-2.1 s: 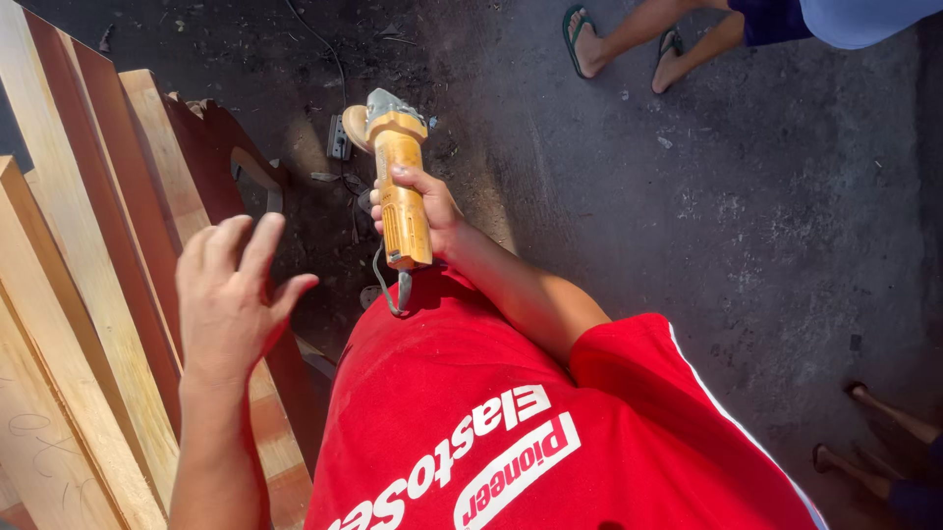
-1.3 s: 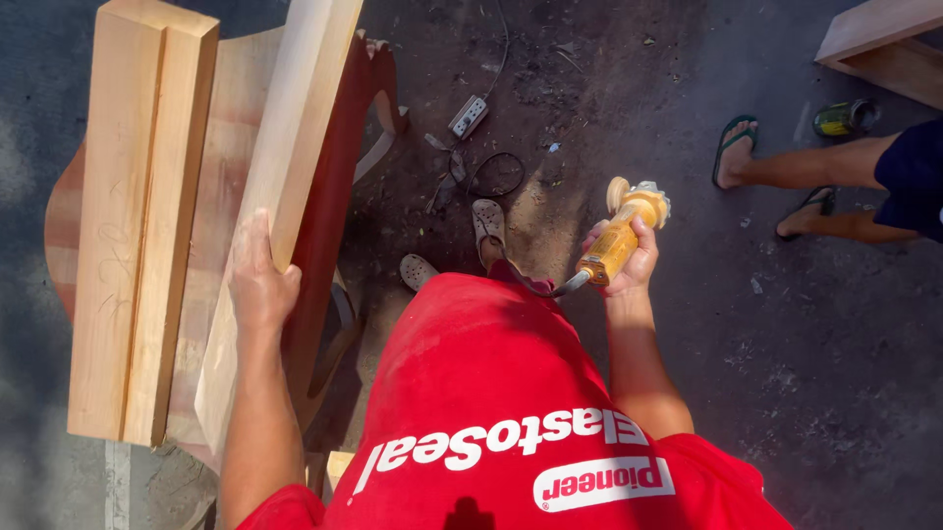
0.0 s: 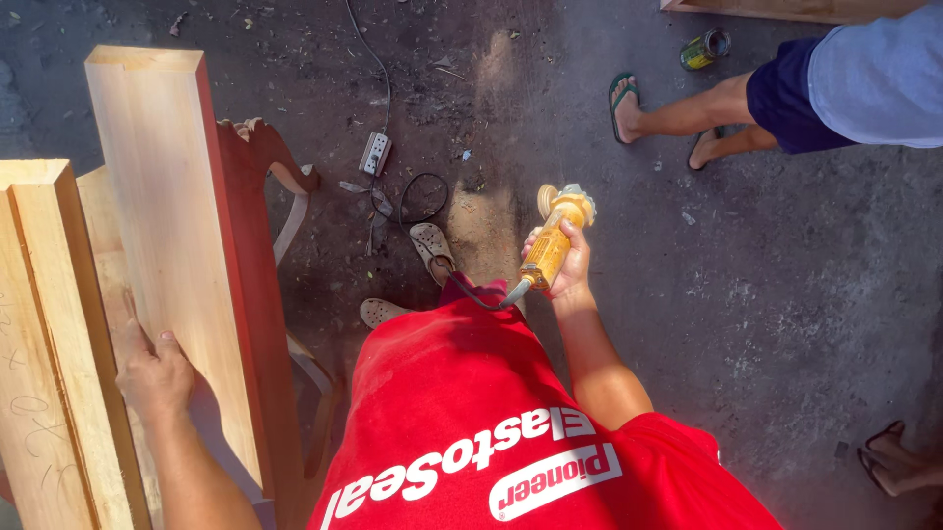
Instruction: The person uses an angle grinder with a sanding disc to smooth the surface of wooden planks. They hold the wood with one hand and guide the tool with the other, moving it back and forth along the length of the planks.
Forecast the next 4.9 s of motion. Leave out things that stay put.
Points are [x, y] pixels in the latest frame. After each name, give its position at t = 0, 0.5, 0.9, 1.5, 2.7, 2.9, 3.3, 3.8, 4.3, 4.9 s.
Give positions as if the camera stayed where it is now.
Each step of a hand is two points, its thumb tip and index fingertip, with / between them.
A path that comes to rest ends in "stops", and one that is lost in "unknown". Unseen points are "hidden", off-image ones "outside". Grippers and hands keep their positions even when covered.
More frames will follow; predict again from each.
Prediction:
yellow angle grinder with sanding disc: [556, 243] [536, 189] [512, 151] [449, 70] [182, 321] [173, 325] [149, 328] [149, 328] [149, 328] hidden
smooth pale wooden plank: [184, 280] [201, 265] [149, 312] [169, 324] outside [74, 523] [174, 178] outside outside outside
left hand: [178, 330]/[136, 315] [273, 343]/[179, 307] [192, 369]/[134, 347] [252, 426]/[183, 388] outside outside [326, 370]/[284, 335] outside outside outside
right hand: [569, 213]/[544, 213] [541, 167]/[514, 172] [511, 129]/[484, 140] [469, 98]/[431, 89] [203, 316]/[147, 342] [180, 322]/[124, 340] [408, 139]/[392, 80] outside outside outside

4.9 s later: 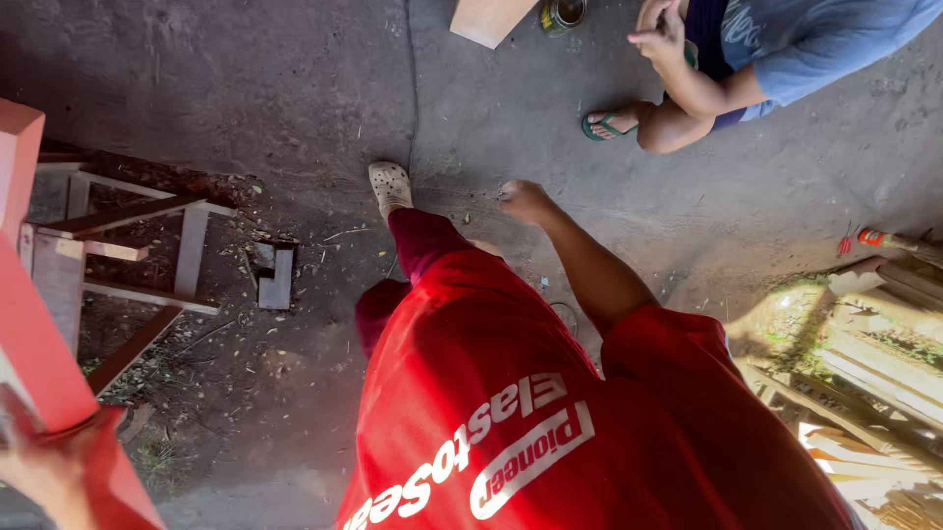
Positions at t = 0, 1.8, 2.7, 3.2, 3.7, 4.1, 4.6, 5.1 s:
smooth pale wooden plank: [37, 353] outside outside outside hidden hidden hidden hidden
left hand: [134, 370]/[48, 354] outside outside [401, 246]/[398, 217] [494, 246]/[499, 225] [518, 195]/[521, 173] [677, 269]/[668, 260] [742, 311]/[732, 303]
right hand: [488, 203]/[494, 182] [492, 457]/[504, 443] [510, 387]/[519, 375] [621, 431]/[626, 424] [810, 496]/[818, 493] unknown

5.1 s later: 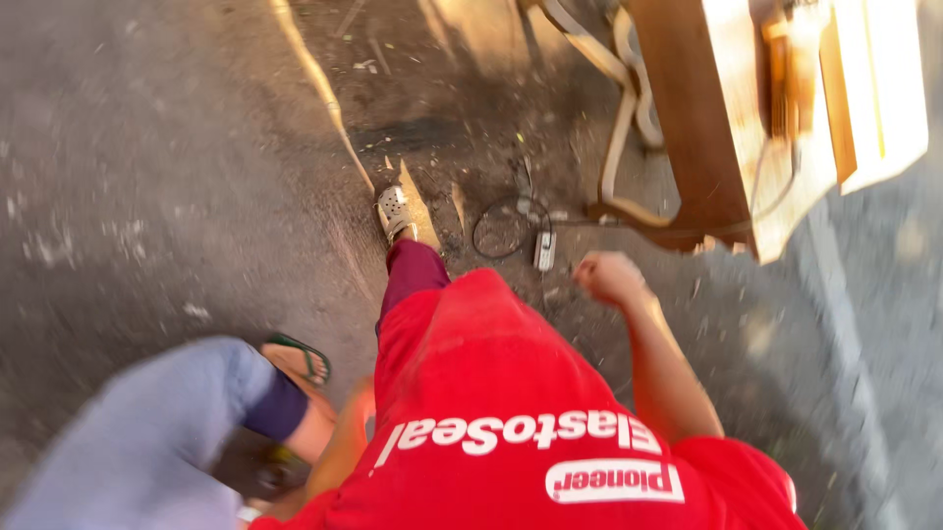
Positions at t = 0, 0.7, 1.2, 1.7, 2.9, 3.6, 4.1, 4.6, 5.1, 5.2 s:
yellow angle grinder with sanding disc: [791, 66] [791, 66] [778, 49] [808, 130] [812, 81] outside outside [746, 10] [762, 76] [744, 51]
stepped wooden plank with handwritten numbers: [877, 81] [877, 81] [877, 81] outside [712, 75] stops
left hand: [386, 360]/[385, 362] outside outside outside [668, 92]/[708, 101] outside outside outside stops
right hand: [580, 271]/[580, 272] [742, 95]/[821, 71] [743, 79]/[782, 70] [770, 106]/[761, 145] [780, 67]/[768, 81] outside/[697, 4] outside [704, 1]/[704, 24] [718, 62]/[713, 82] [703, 43]/[704, 65]

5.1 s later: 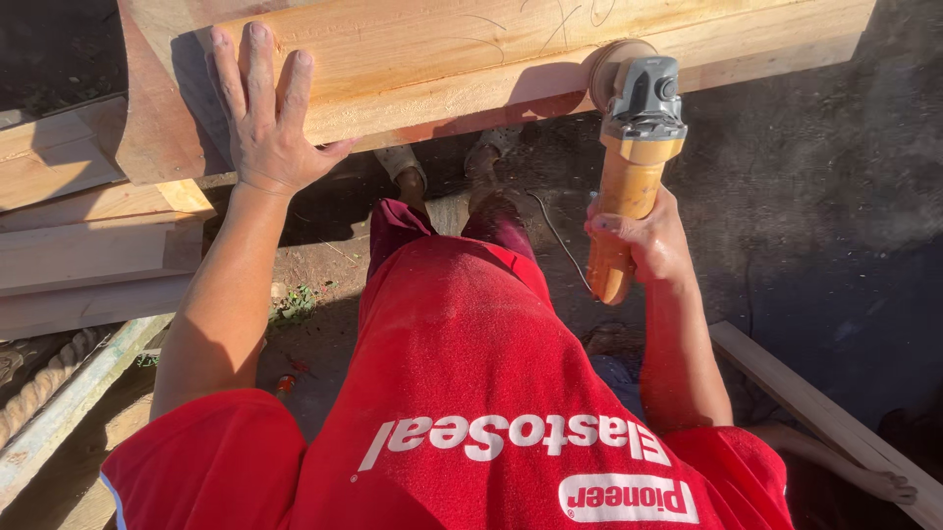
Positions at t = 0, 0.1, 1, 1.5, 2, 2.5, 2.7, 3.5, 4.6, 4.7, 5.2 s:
yellow angle grinder with sanding disc: [632, 171] [589, 184] [556, 174] [669, 160] [625, 179] [457, 201] [450, 200] [535, 184] [444, 200] [461, 197] [599, 172]
left hand: [339, 144]/[301, 63] [336, 144]/[300, 63] [337, 142]/[299, 61] [334, 145]/[296, 64] [343, 140]/[310, 63] [331, 128]/[310, 61] [309, 113]/[309, 62] [337, 140]/[302, 65] [314, 103]/[305, 51] [310, 104]/[302, 51] [306, 105]/[301, 48]
right hand: [592, 227]/[598, 193] [567, 245]/[574, 202] [552, 242]/[553, 189] [648, 215]/[649, 178] [600, 242]/[604, 200] [448, 264]/[450, 212] [440, 265]/[444, 210] [515, 243]/[524, 203] [433, 263]/[439, 212] [444, 260]/[452, 212] [568, 220]/[574, 193]

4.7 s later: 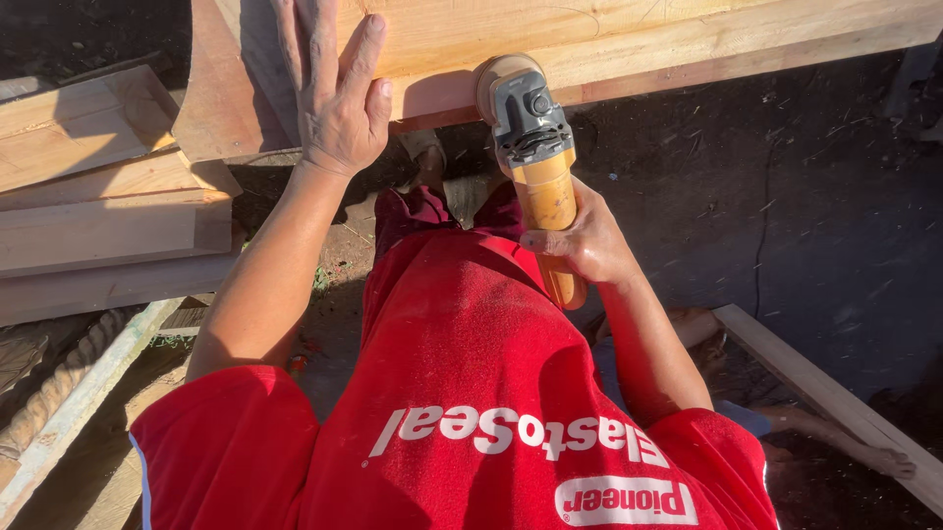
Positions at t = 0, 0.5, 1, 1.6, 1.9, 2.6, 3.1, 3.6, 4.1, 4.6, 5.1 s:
yellow angle grinder with sanding disc: [542, 177] [688, 153] [575, 168] [824, 129] [667, 146] [809, 125] [743, 138] [924, 112] [901, 111] [860, 114] [856, 127]
left hand: [382, 75]/[380, 15] [379, 75]/[378, 12] [372, 77]/[368, 13] [371, 78]/[365, 10] [374, 80]/[364, 10] [372, 80]/[364, 9] [376, 78]/[364, 9] [374, 77]/[355, 10] outside [504, 2]/outside [500, 4]/outside
right hand: [524, 242]/[529, 193] [654, 203]/[655, 174] [570, 232]/[571, 184] [775, 178]/[767, 150] [662, 215]/[661, 165] [764, 178]/[761, 149] [725, 198]/[725, 152] [870, 161]/[869, 132] [858, 159]/[860, 125] [838, 172]/[844, 134] [832, 184]/[835, 146]

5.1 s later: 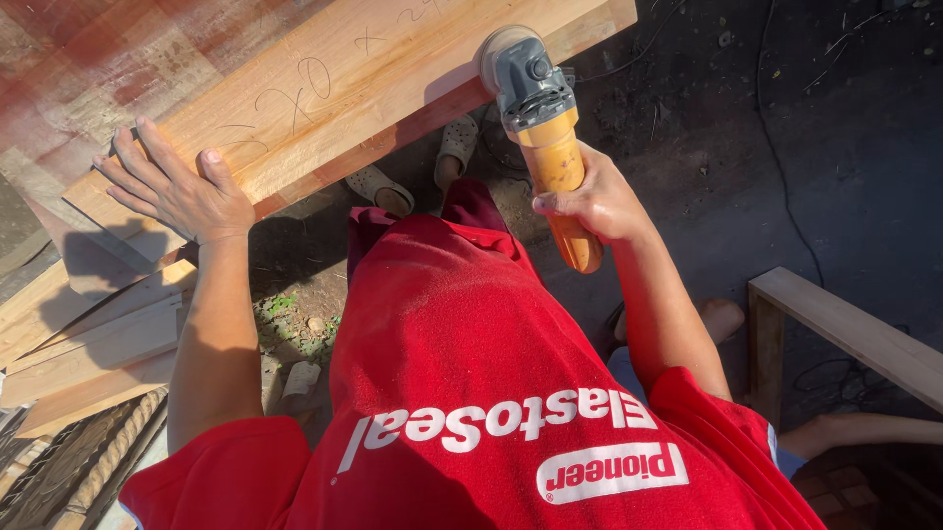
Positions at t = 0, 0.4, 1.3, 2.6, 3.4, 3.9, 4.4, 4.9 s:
yellow angle grinder with sanding disc: [547, 144] [547, 135] [247, 279] [219, 275] [291, 247] [414, 195] [368, 209] [486, 163]
left hand: [201, 154]/[143, 128] [206, 150]/[140, 125] [252, 303]/[288, 269] [226, 297]/[267, 266] [292, 267]/[336, 242] [404, 212]/[442, 198] [364, 229]/[403, 210] [477, 182]/[511, 172]
right hand: [541, 204]/[543, 164] [533, 195]/[536, 165] [265, 327]/[261, 287] [238, 322]/[240, 286] [310, 290]/[314, 254] [405, 245]/[408, 216] [368, 259]/[371, 227] [482, 217]/[481, 185]

